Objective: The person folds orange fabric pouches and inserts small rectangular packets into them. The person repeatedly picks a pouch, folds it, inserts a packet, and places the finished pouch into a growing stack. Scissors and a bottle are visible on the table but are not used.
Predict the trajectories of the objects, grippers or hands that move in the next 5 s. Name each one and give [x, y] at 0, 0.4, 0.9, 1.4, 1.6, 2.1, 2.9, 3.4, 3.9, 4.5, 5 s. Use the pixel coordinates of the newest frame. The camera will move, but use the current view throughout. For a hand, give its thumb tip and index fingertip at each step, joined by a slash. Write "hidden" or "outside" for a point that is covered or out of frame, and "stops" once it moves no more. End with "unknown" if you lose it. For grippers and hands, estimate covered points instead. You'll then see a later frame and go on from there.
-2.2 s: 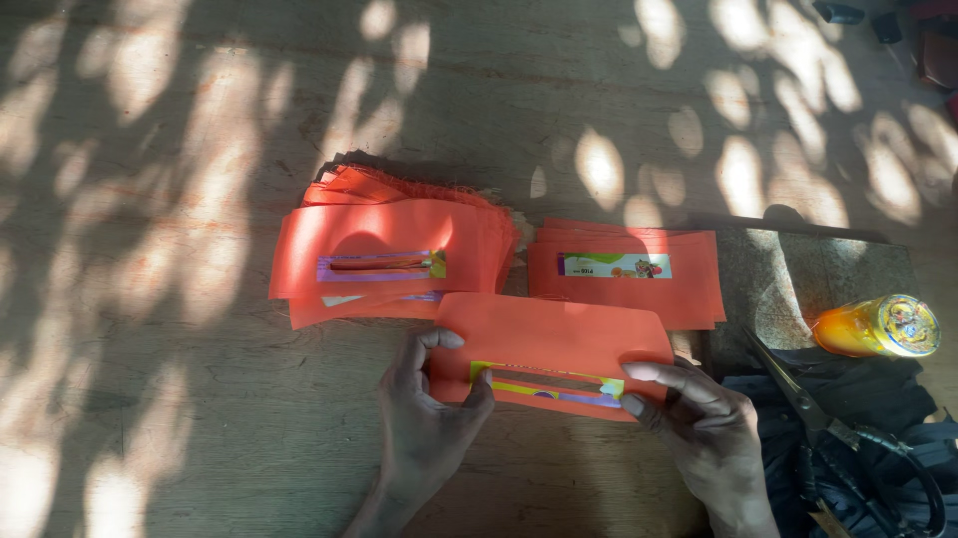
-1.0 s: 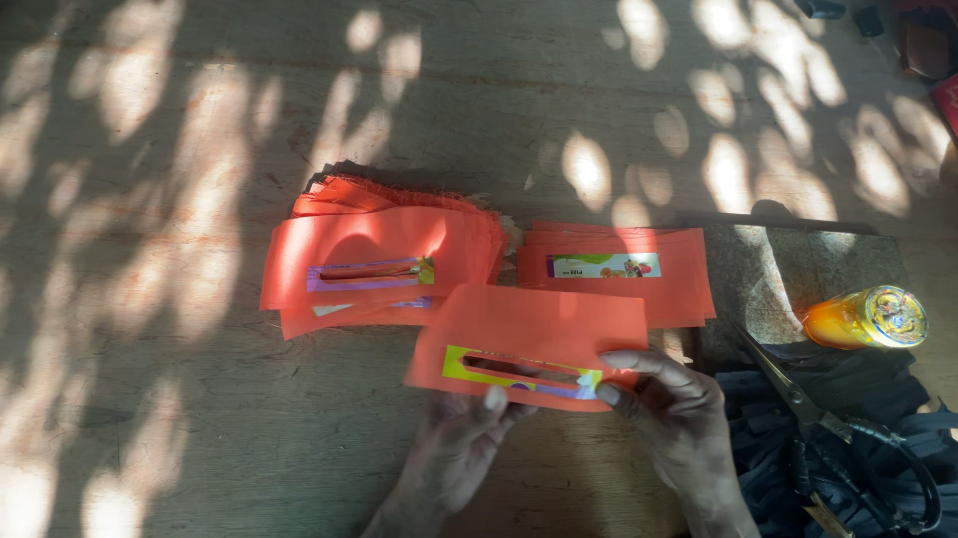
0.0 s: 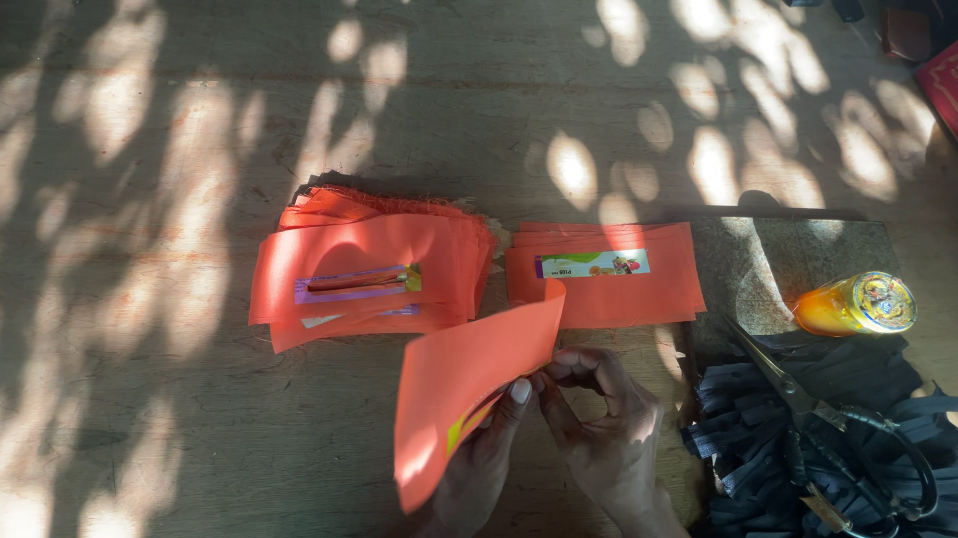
orange fabric pouch with yellow and purple strip: [467, 381] [463, 364] [463, 343] [460, 371] [448, 370] [456, 376] [463, 377] [478, 364] [560, 357] [439, 304] [351, 262]
left hand: [520, 389]/[527, 380] [505, 383]/[506, 366] [491, 378]/[483, 391] [504, 380]/[499, 360] [502, 376]/[499, 362] [508, 382]/[500, 363] [512, 383]/[506, 362] [518, 387]/[510, 364] [496, 372]/[493, 348] [293, 352]/[294, 284] [389, 334]/[368, 261]
right hand: [539, 379]/[561, 356] [540, 376]/[562, 357] [539, 404]/[553, 317] [526, 387]/[533, 335] [536, 397]/[535, 338] [530, 391]/[530, 339] [537, 390]/[531, 341] [543, 386]/[543, 340] [628, 388]/[680, 319] [521, 352]/[524, 304] [413, 282]/[400, 245]

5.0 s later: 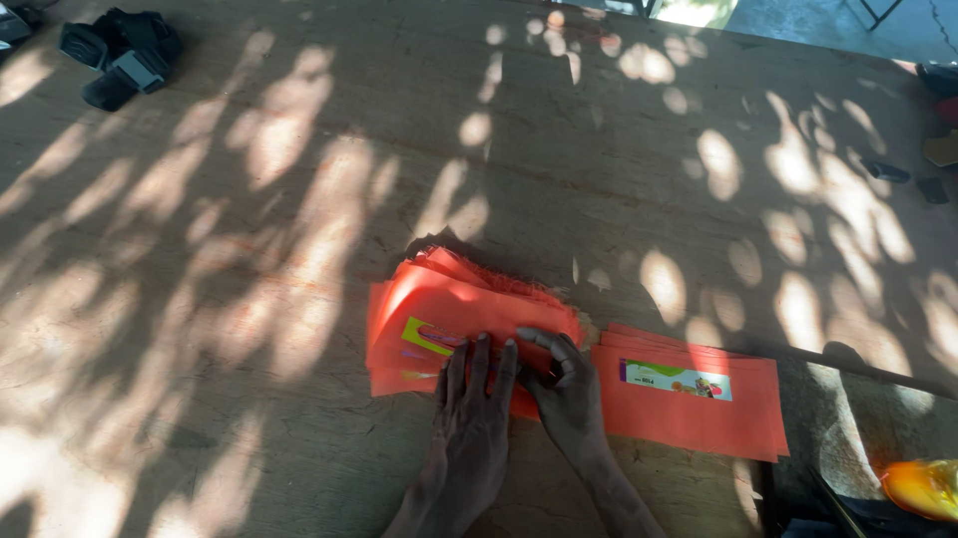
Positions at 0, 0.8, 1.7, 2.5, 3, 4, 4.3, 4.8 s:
orange fabric pouch with white and green strip: [686, 398] [693, 401] [783, 400] [610, 518] [612, 528] stops
left hand: [496, 421]/[501, 347] [542, 447]/[570, 364] [680, 467]/[663, 415] [609, 512]/[595, 442] [590, 514]/[596, 488] [589, 518]/[597, 505] [584, 530]/[592, 505] [588, 528]/[593, 503]
right hand: [524, 371]/[522, 333] [641, 426]/[648, 417] [834, 463]/[823, 468] [653, 510]/[650, 479] [620, 513]/[617, 494] outside/[620, 506] outside/[618, 504] outside/[617, 500]

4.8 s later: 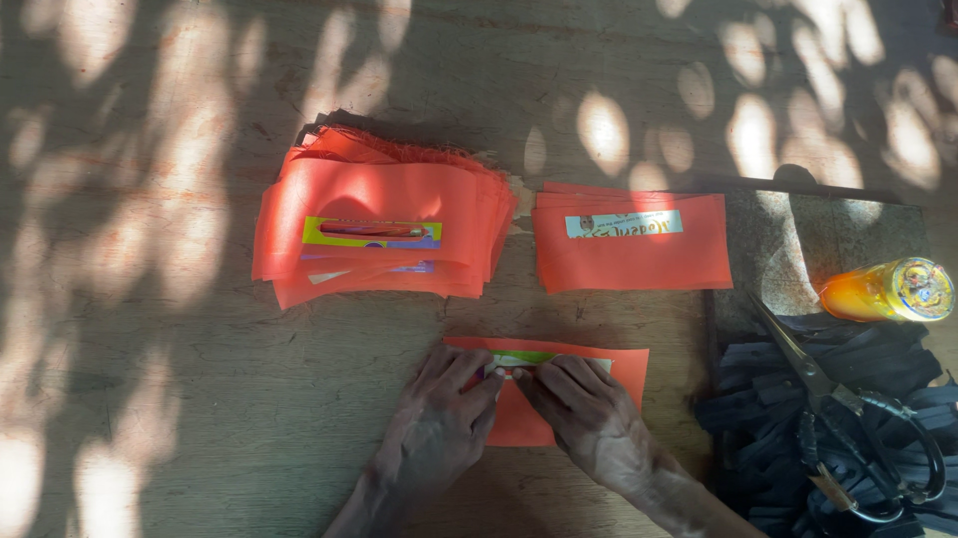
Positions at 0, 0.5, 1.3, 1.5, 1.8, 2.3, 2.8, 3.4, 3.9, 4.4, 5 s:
orange fabric pouch with white and green strip: [545, 393] [550, 390] [547, 387] [548, 386] [546, 382] [546, 378] [554, 373] [550, 330] [555, 321] [583, 323] [562, 316]
left hand: [492, 403]/[497, 378] [493, 365]/[493, 355] [504, 422]/[515, 391] [512, 420]/[527, 371] [516, 415]/[527, 361] [515, 414]/[523, 358] [501, 405]/[510, 353] [592, 393]/[587, 341] [562, 379]/[568, 358] [559, 370]/[536, 327] [473, 333]/[457, 286]
right hand: [546, 406]/[522, 371] [547, 400]/[524, 370] [567, 399]/[548, 364] [568, 401]/[553, 364] [572, 397]/[553, 359] [595, 387]/[577, 352] [644, 341]/[644, 313] [608, 376]/[608, 351] [576, 371]/[574, 328] [624, 324]/[612, 299] [646, 335]/[692, 301]

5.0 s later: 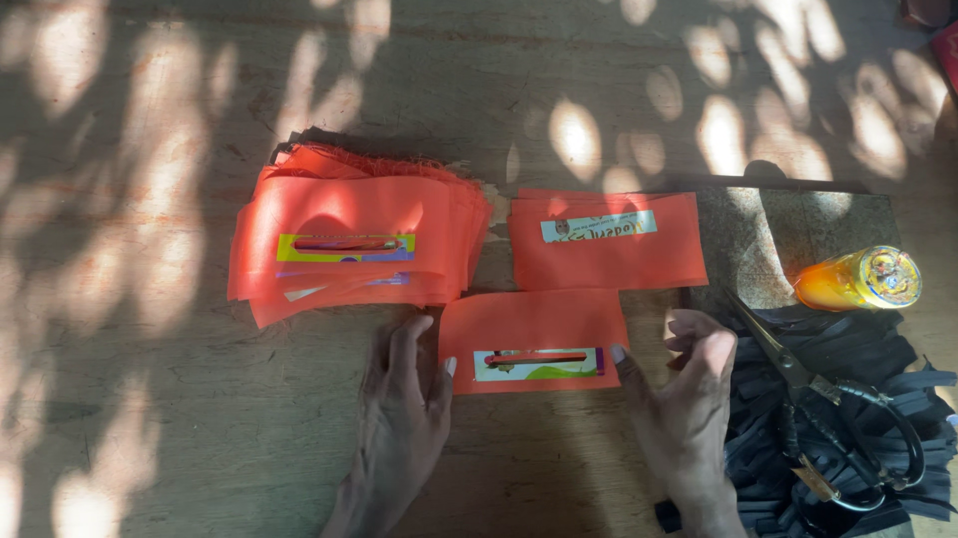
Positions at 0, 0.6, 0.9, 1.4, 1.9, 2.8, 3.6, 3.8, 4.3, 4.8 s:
left hand: [445, 363]/[426, 318] [490, 386]/[501, 368] [490, 384]/[499, 370] [488, 403]/[501, 383] [486, 408]/[499, 384] [485, 373]/[485, 357] [506, 427]/[522, 366] [504, 426]/[520, 363] [502, 417]/[508, 361] [490, 423]/[505, 367]
right hand: [619, 356]/[662, 322] [530, 380]/[524, 367] [548, 391]/[523, 364] [541, 402]/[522, 371] [541, 406]/[523, 376] [547, 409]/[527, 377] [563, 406]/[541, 370] [572, 404]/[550, 367] [604, 400]/[581, 368] [618, 357]/[636, 337]

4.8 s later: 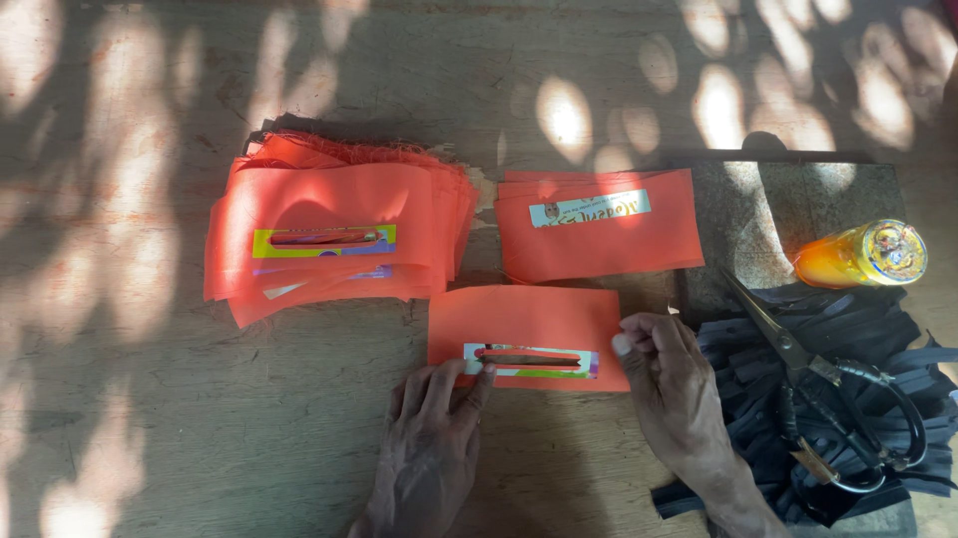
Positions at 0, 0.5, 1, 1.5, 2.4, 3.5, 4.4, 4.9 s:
orange fabric pouch with white and green strip: [527, 339] [523, 348] [533, 341] [543, 321] [549, 328] [534, 338] [535, 337] [444, 354]
left hand: [476, 420]/[490, 363] [553, 441]/[548, 401] [543, 394]/[551, 371] [563, 400]/[546, 358] [480, 374]/[454, 326] [470, 370]/[449, 345] [431, 354]/[434, 300] [486, 362]/[485, 342]
right hand: [607, 348]/[626, 328] [599, 385]/[603, 374] [633, 389]/[638, 356] [591, 386]/[598, 339] [620, 395]/[633, 349] [607, 395]/[614, 343] [612, 386]/[620, 329] [572, 371]/[594, 317]

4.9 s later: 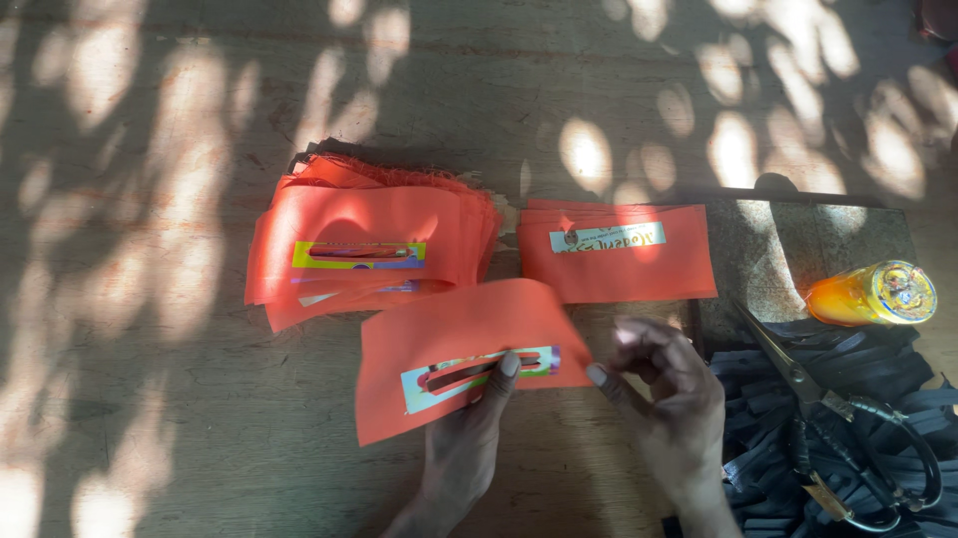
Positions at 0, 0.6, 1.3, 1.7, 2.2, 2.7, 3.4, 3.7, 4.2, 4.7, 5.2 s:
orange fabric pouch with white and green strip: [469, 356] [456, 380] [443, 370] [464, 367] [470, 378] [472, 364] [572, 377] [579, 385] [575, 392] [454, 301] [358, 243]
left hand: [508, 364]/[507, 347] [523, 385]/[528, 375] [492, 371]/[499, 356] [507, 376]/[506, 362] [528, 386]/[525, 370] [517, 379]/[514, 358] [520, 403]/[507, 376] [512, 400]/[516, 381] [510, 411]/[503, 352] [348, 349]/[324, 251] [408, 314]/[403, 242]
right hand: [590, 379]/[613, 328] [547, 376]/[568, 347] [541, 368]/[562, 336] [551, 393]/[573, 310] [545, 393]/[575, 356] [563, 414]/[586, 347] [632, 419]/[639, 381] [658, 436]/[655, 393] [669, 428]/[668, 380] [564, 328]/[575, 276] [439, 253]/[433, 210]

